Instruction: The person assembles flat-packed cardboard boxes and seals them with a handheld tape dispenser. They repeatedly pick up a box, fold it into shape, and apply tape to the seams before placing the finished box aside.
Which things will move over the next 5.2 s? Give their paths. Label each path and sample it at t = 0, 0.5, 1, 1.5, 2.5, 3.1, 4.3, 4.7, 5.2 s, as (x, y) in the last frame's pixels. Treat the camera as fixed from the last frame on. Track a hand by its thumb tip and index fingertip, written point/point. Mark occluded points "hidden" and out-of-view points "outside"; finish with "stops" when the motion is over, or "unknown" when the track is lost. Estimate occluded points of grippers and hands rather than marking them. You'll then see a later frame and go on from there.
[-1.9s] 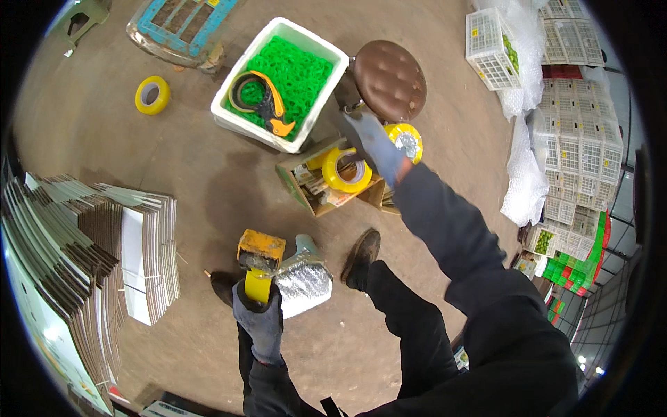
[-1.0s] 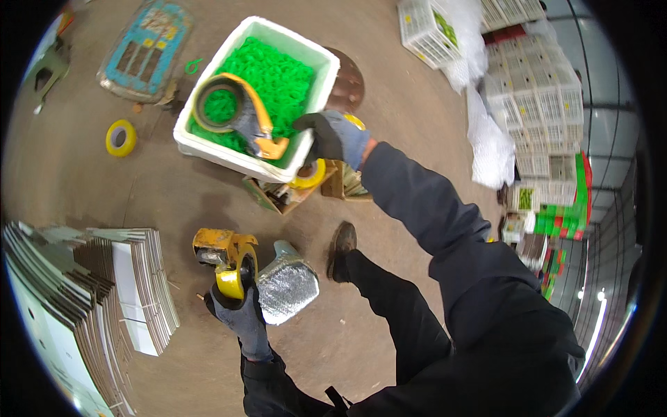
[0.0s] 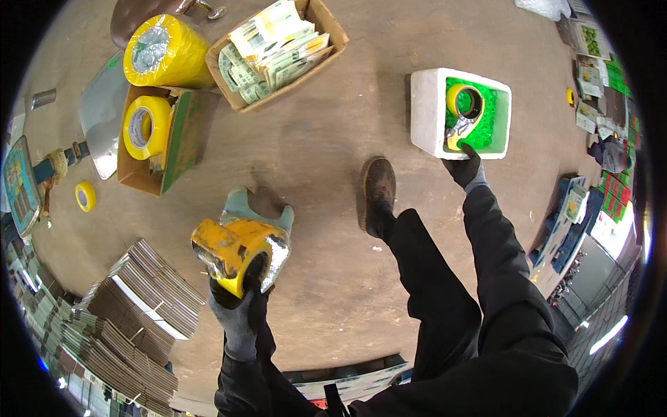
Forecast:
orange tape dispenser with yellow tape: (233, 253) (226, 251) (234, 245) (242, 251) (207, 252) (214, 246) (158, 262) (184, 253) (124, 265)
brown cardboard box of leaflets: (276, 52) (276, 52) (300, 49) (406, 28) (426, 11) stops
green and brown cardboard box with tape roll: (158, 138) (158, 138) (158, 138) (158, 138) (256, 126) (382, 57) (363, 68) stops
small stool with foil-covered seat: (267, 238) (267, 238) (267, 238) (267, 238) (267, 238) (267, 238) (307, 284) (299, 275) (299, 275)
left hand: (252, 283)/(226, 263) (244, 280)/(213, 259) (248, 275)/(222, 255) (240, 284)/(219, 273) (214, 287)/(190, 272) (224, 287)/(197, 265) (171, 290)/(156, 276) (196, 294)/(169, 281) (142, 288)/(124, 275)
right hand: (463, 143)/(453, 138) (380, 126)/(386, 103) (330, 73)/(328, 67) (406, 53)/(418, 50) (284, 137)/(286, 135) (431, 72)/(432, 72) (318, 260)/(314, 239) (306, 36)/(314, 28) (311, 49)/(325, 54)

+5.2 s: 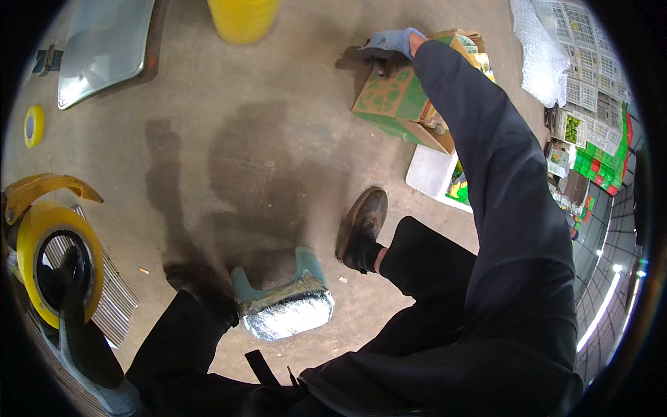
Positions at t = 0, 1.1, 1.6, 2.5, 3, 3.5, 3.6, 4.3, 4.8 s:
orange tape dispenser with yellow tape: (54, 248) (62, 352) (115, 198) (267, 178) stops
white citrus-print cardboard carton: hidden hidden hidden hidden (138, 179) (119, 190) (124, 173) (107, 196) (87, 226)
left hand: (77, 295)/(54, 268) (112, 400)/(51, 330) unknown

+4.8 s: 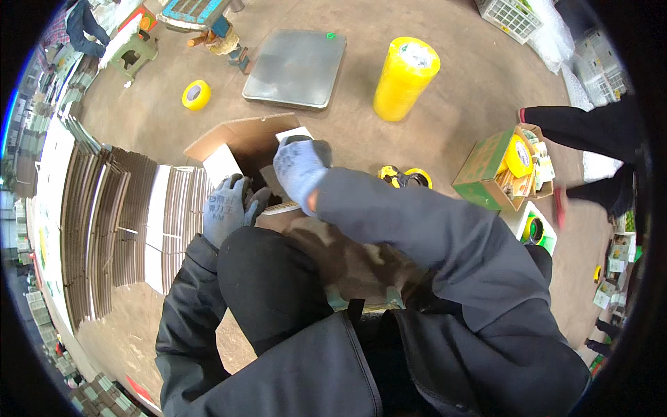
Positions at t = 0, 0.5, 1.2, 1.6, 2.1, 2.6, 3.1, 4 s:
orange tape dispenser with yellow tape: (406, 178) (406, 178) (408, 179) (397, 131) (243, 143) (250, 140) (253, 139) (286, 129)
white citrus-print cardboard carton: (253, 165) (264, 158) (275, 169) (276, 165) (277, 170) (239, 170) stops
left hand: (263, 199)/(246, 184) (254, 163)/(241, 141) (226, 160)/(218, 143) (233, 154)/(226, 142) (252, 160)/(241, 147) (254, 135)/(270, 144) (232, 141)/(236, 145) (296, 144)/(283, 117)
right hand: (292, 166)/(293, 158) (292, 157)/(309, 125) (389, 190)/(410, 182) (412, 132)/(402, 136) (306, 116)/(300, 123) (302, 128)/(301, 133) (301, 125)/(303, 131) (351, 96)/(329, 103)

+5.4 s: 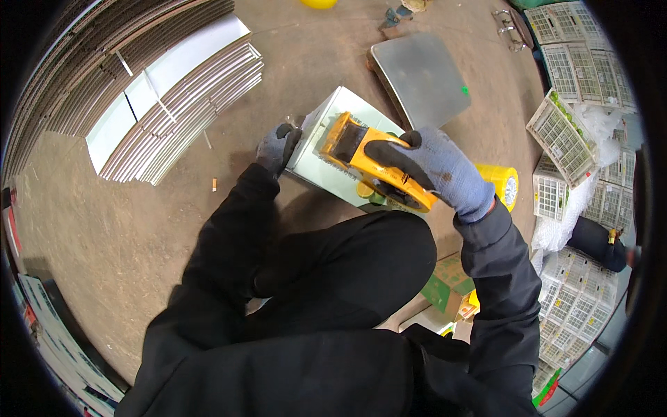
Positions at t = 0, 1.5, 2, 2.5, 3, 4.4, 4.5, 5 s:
orange tape dispenser with yellow tape: (373, 164) hidden (473, 218) (456, 238) (466, 243) (403, 220) (406, 223) (415, 235)
white citrus-print cardboard carton: (344, 148) (366, 161) (362, 177) (406, 194) (406, 194) (318, 166) (332, 175) (341, 94)
left hand: (293, 132)/(295, 133) (339, 95)/(333, 81) (318, 170)/(303, 153) (403, 179)/(397, 182) (446, 235)/(437, 224) (302, 165)/(306, 168) (296, 152)/(303, 155) (332, 104)/(325, 94)
right hand: (382, 153)/(383, 154) (391, 192)/(397, 192) (470, 230)/(465, 214) (468, 243)/(467, 220) (455, 251)/(453, 223) (364, 202)/(367, 203) (370, 202)/(367, 201) (400, 238)/(410, 238)

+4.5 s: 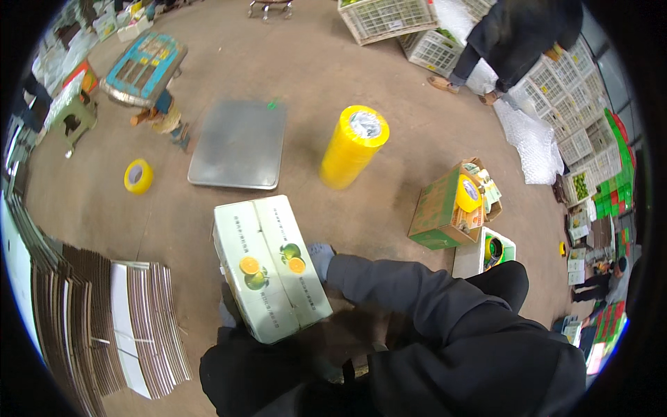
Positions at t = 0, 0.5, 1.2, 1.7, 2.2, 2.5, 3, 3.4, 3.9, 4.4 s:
orange tape dispenser with yellow tape: (335, 245) (365, 233) (365, 236) stops
white citrus-print cardboard carton: (271, 268) (182, 253) (182, 253) (177, 256) (176, 250) (166, 211) (167, 151) stops
platform scale with blue display: (239, 145) (239, 145) (237, 142) (236, 143) (260, 111) (262, 110) (277, 118) stops
left hand: (233, 283)/(241, 279) (183, 266)/(175, 267) (210, 291)/(194, 272) (199, 287)/(184, 269) (198, 280)/(188, 266) (189, 236)/(182, 230) (169, 179)/(117, 147) unknown
right hand: (291, 267)/(295, 264) (360, 246)/(369, 236) (239, 196)/(230, 163) (236, 189)/(243, 152) (277, 147)/(294, 119) (270, 160)/(281, 130) (287, 239)/(275, 203) (265, 258)/(256, 213) (283, 259)/(279, 172) (384, 147)/(354, 121)

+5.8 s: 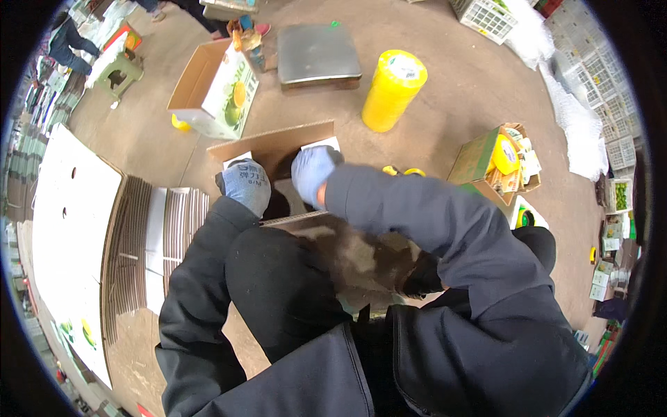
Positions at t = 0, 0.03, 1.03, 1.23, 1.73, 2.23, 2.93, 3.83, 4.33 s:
orange tape dispenser with yellow tape: (404, 173) (404, 173) (404, 173) (402, 181) (404, 131) (341, 146) (314, 158) (314, 169) (388, 171)
white citrus-print cardboard carton: (276, 172) (276, 173) (289, 188) (289, 190) (308, 180) (306, 175) (277, 181) (316, 178) (322, 170)
left hand: (259, 181)/(250, 179) (260, 186)/(250, 182) (242, 168)/(239, 152) (242, 169)/(237, 155) (271, 161)/(260, 152) (281, 152)/(271, 142) (217, 185)/(222, 192) (276, 149)/(271, 140) (287, 157)/(272, 146)
right hand: (311, 174)/(315, 169) (307, 174)/(312, 169) (355, 166)/(367, 161) (392, 185)/(408, 183) (414, 125)/(405, 129) (356, 138)/(340, 140) (310, 155)/(330, 155) (315, 163)/(324, 151) (379, 177)/(393, 171)

